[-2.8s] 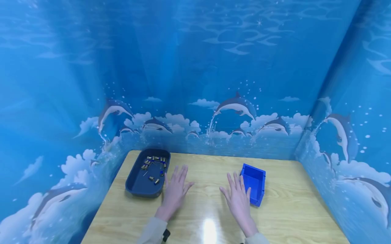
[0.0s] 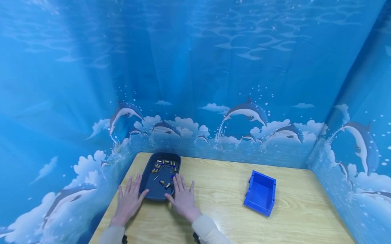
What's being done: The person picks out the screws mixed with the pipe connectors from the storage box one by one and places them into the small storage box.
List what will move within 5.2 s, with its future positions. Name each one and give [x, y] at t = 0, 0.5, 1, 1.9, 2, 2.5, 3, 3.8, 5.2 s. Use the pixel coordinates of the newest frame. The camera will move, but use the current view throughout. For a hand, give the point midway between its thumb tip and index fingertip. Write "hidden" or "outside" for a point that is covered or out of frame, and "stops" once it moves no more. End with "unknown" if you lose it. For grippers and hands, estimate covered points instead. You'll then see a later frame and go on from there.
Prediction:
dark blue-gray storage tray: [161, 177] [163, 177] [166, 177] [172, 177] [173, 177] [175, 178] [179, 178] [182, 178] [188, 179]

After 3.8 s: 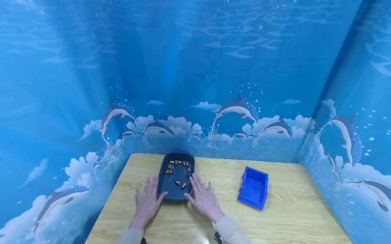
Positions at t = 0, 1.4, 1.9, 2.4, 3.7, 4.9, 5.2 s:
dark blue-gray storage tray: [177, 177] [182, 178] [185, 178] [188, 178] [192, 179] [196, 180] [196, 180]
right hand: [187, 186] [195, 186] [198, 187] [200, 187] unknown

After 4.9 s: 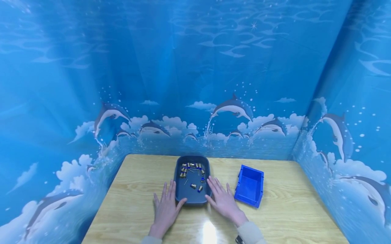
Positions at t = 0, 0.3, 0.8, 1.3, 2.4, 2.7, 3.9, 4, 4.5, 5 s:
dark blue-gray storage tray: [192, 180] [193, 180] [192, 180] [195, 182] [201, 182] stops
small bright blue bin: [249, 186] [249, 186] [249, 186] [249, 186] [249, 186] [249, 186] [247, 186] [246, 186] [239, 187] [236, 187]

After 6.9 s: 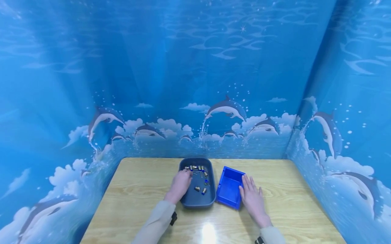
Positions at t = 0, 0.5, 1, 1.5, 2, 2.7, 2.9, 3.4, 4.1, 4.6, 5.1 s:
thin metal screw: hidden hidden hidden hidden [195, 191] [201, 189] [206, 186] [222, 181] hidden hidden hidden
left hand: [191, 177] [188, 181] [190, 183] [192, 187] [192, 196] [200, 190] [205, 188] [222, 180] [233, 189] [234, 192] [235, 183]

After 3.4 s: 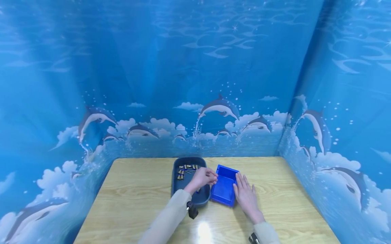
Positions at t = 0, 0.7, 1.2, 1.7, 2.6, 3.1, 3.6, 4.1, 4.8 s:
thin metal screw: [216, 180] hidden hidden hidden [228, 195] stops
thin metal screw: hidden [190, 173] [190, 173] [190, 173] hidden hidden hidden [191, 173] [199, 174]
left hand: [217, 179] [227, 187] [228, 190] [229, 181] [200, 165] [189, 169] [189, 173] [188, 173] [197, 173]

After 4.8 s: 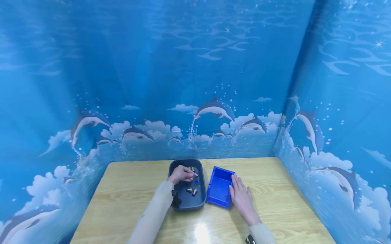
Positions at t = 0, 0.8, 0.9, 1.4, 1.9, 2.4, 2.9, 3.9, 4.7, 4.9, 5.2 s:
thin metal screw: [194, 176] [218, 177] [221, 179] hidden hidden hidden [222, 193] stops
left hand: [193, 175] [219, 176] [221, 178] [224, 186] [222, 188] [225, 180] [212, 166] [184, 174] [184, 181] [188, 179] [191, 176]

